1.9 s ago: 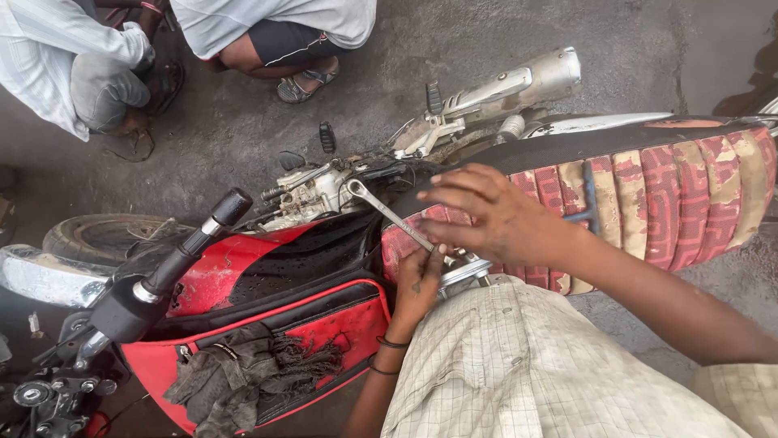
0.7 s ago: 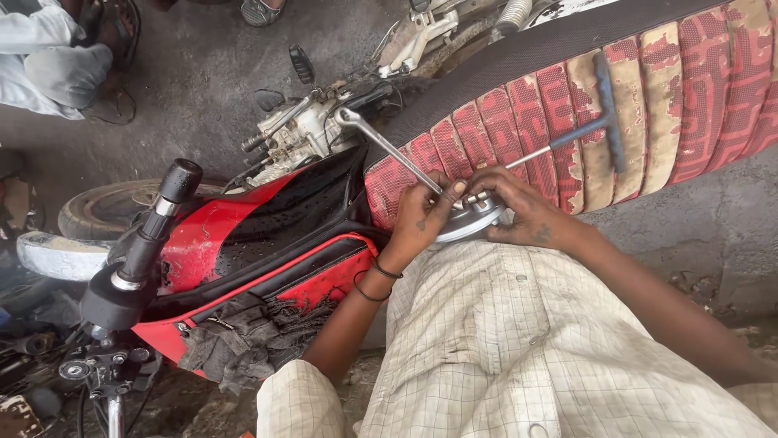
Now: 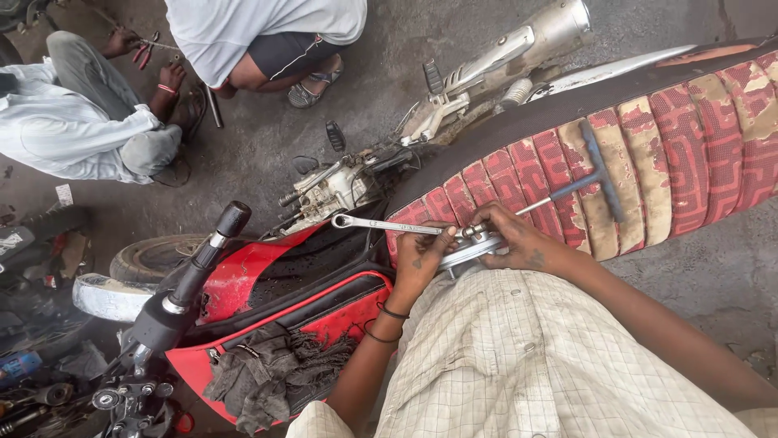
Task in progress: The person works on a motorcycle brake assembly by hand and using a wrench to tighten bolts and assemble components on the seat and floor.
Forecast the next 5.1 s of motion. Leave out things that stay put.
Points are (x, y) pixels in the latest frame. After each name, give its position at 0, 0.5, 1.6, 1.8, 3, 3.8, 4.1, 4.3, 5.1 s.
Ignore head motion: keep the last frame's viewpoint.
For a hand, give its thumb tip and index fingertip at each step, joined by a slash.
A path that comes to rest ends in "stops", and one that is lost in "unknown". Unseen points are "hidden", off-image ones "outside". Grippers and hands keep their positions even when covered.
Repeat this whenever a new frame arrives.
silver combination wrench: (397, 226) (408, 211) (447, 205) (445, 206) (418, 201) (421, 197) (420, 206) (411, 214) (390, 251)
blue T-handle socket wrench: (553, 196) (553, 196) (553, 196) (553, 196) (733, 173) (676, 173) (671, 158) (656, 169) (565, 184)
round silver brake plate: (469, 251) (469, 259) hidden hidden (482, 250) (485, 250) (486, 254) (483, 258) (468, 259)
left hand: (453, 230)/(455, 228) (452, 232)/(455, 236) (479, 237)/(478, 238) (479, 236)/(478, 237) (463, 219)/(464, 231) (464, 220)/(465, 232) (462, 224)/(465, 237) (455, 226)/(460, 237) (429, 240)/(444, 250)
right hand: (482, 265)/(474, 225) (475, 271)/(468, 234) (569, 178)/(585, 165) (575, 172)/(591, 164) outside outside outside outside (771, 111)/(717, 119)

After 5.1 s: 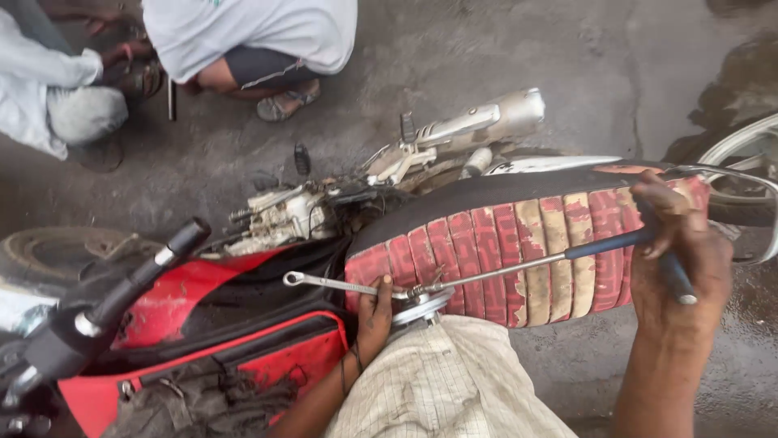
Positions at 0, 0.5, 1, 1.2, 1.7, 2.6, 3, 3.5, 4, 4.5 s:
silver combination wrench: (348, 286) (357, 284) (364, 282) (362, 296) (356, 283) (361, 287) (369, 282) (411, 260) (413, 264) (385, 234)
blue T-handle socket wrench: (562, 255) (515, 257) (533, 249) (530, 243) (543, 223) (583, 304) (591, 259) (548, 277) (555, 281) (555, 281)
round silver brake plate: (422, 308) (429, 318) (429, 310) (425, 308) (421, 289) (432, 315) (442, 313) (458, 313) (455, 315) (436, 310)
metal brake lever arm: hidden hidden hidden hidden (436, 261) (453, 286) (455, 287) hidden hidden hidden
left hand: (388, 282)/(400, 295) (399, 281)/(410, 292) (397, 279)/(407, 294) (397, 277)/(405, 294) (400, 262)/(407, 281) (404, 275)/(410, 296) (410, 271)/(418, 296) (443, 263)/(437, 293) (449, 266)/(439, 295) (413, 242)/(417, 269)
right hand: (688, 231)/(650, 227) (559, 232)/(571, 223) (587, 203)/(598, 226) (561, 194)/(595, 224) (557, 161)/(574, 177) (642, 252)/(631, 250) (667, 253)/(680, 242) (576, 258)/(619, 244) (471, 296)/(475, 298) (456, 295)/(458, 292)

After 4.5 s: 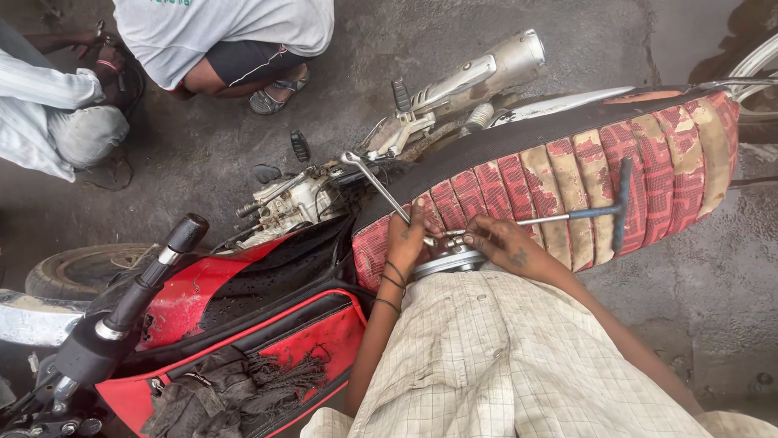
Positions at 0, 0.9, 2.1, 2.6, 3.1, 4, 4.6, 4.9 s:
silver combination wrench: (387, 195) (462, 221) (462, 221) (462, 221) (462, 221) (462, 221) (462, 221) hidden
round silver brake plate: (449, 262) (451, 259) (454, 258) (454, 257) (455, 256) (455, 246) (459, 257) (455, 259)
left hand: (417, 198)/(426, 225) (441, 240)/(442, 231) (448, 238)/(453, 243) (447, 231)/(454, 242) (447, 227)/(451, 224) (454, 263)/(444, 242) (461, 269)/(454, 245) (444, 285)/(447, 247)
right hand: (466, 244)/(468, 241) (467, 240)/(472, 240) (472, 240)/(475, 239) (474, 244)/(470, 235) (477, 243)/(473, 231) (499, 210)/(499, 188) (485, 245)/(459, 223) (493, 261)/(467, 217)

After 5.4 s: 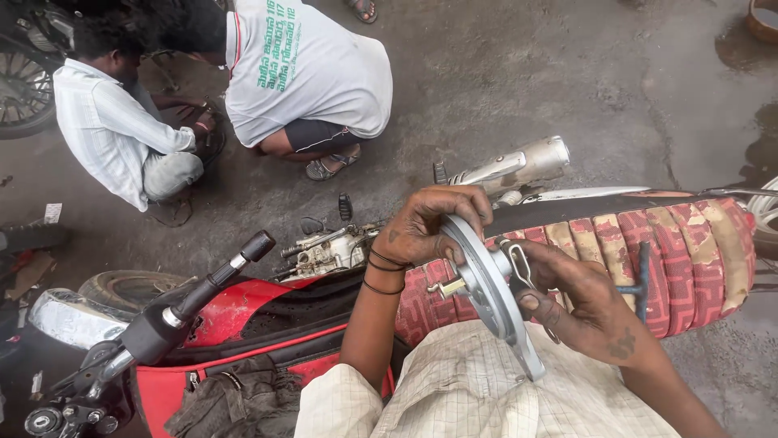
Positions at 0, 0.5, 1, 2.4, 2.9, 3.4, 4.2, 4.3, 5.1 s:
round silver brake plate: (486, 286) (538, 309) (539, 305) (525, 298) (538, 290) (543, 299) (559, 311) (568, 332) (511, 258)
metal brake lever arm: (530, 286) (569, 306) (582, 306) (569, 303) (624, 320) (611, 341) (623, 361) (633, 371) (636, 390)
left hand: (458, 267)/(479, 240) (543, 262)/(558, 260) (557, 242)/(562, 258) (556, 240)/(557, 256) (553, 234)/(556, 250) (565, 239)/(563, 255) (580, 281)/(580, 272) (583, 321)/(586, 298) outside/(602, 402)
right hand: (526, 301)/(515, 244) (554, 320)/(564, 258) (570, 316)/(582, 261) (556, 309)/(561, 258) (616, 303)/(607, 254) (597, 304)/(580, 254) (608, 320)/(578, 263) (612, 333)/(584, 270) (644, 421)/(593, 337)

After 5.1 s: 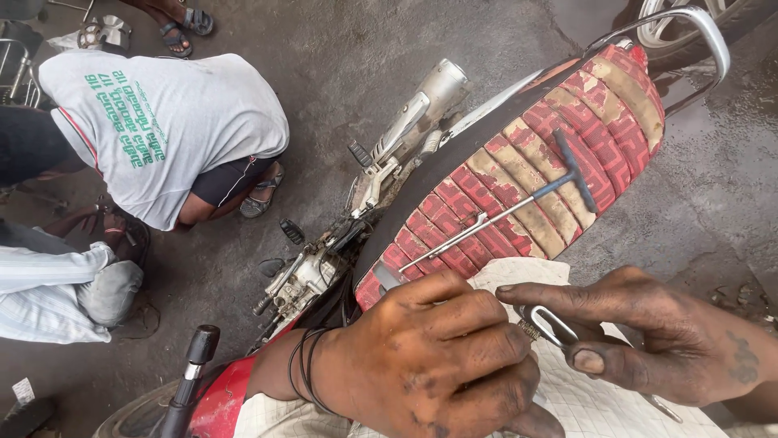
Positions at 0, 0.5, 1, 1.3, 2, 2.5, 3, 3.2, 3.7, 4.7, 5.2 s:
round silver brake plate: (391, 277) (392, 283) (388, 268) (389, 255) (459, 268) (433, 245) (439, 250) (436, 250) (458, 282) (395, 228) (382, 231)
metal brake lever arm: (562, 333) (549, 334) (551, 313) (546, 306) (559, 234) (500, 203) (497, 203) (495, 201) (511, 253) (466, 250) (456, 254)
left hand: (525, 428)/(523, 378) (536, 435)/(525, 381) (548, 410)/(520, 364) (528, 369)/(514, 342) (495, 228)/(484, 211) (430, 190)/(436, 195) (431, 199)/(428, 197) (430, 199)/(426, 197) (459, 282)/(432, 256) (358, 254)/(405, 200) (331, 247)/(378, 174)
right hand: (578, 361)/(509, 301) (563, 356)/(498, 304) (566, 336)/(506, 284) (562, 325)/(508, 273) (563, 172)/(488, 213) (514, 181)/(462, 203) (454, 286)/(443, 247) (444, 284)/(437, 258) (452, 280)/(455, 243) (420, 250)/(405, 203) (478, 235)/(457, 200)

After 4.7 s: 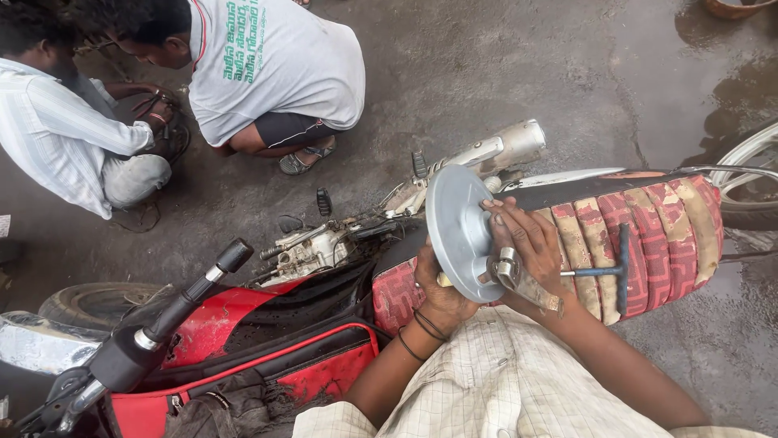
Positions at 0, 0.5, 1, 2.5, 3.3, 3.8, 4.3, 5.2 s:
round silver brake plate: (464, 234) (460, 229) (477, 242) (499, 250) (501, 242) (496, 241) (505, 243) (520, 242)
metal brake lever arm: (528, 283) (513, 284) (529, 277) (544, 288) (555, 304) (540, 282) (555, 291) (562, 301)
left hand: (418, 240)/(478, 215) (411, 221)/(477, 179) (455, 248)/(482, 209) (491, 257)/(474, 180) (490, 254)/(472, 179) (467, 227)/(486, 193) (439, 210)/(503, 203) (465, 205)/(496, 189)
right hand: (478, 264)/(494, 215) (540, 276)/(539, 235) (528, 298)/(528, 258) (547, 294)/(530, 258) (511, 329)/(537, 246) (504, 311)/(540, 242) (553, 301)/(557, 247) (556, 299)/(553, 262)

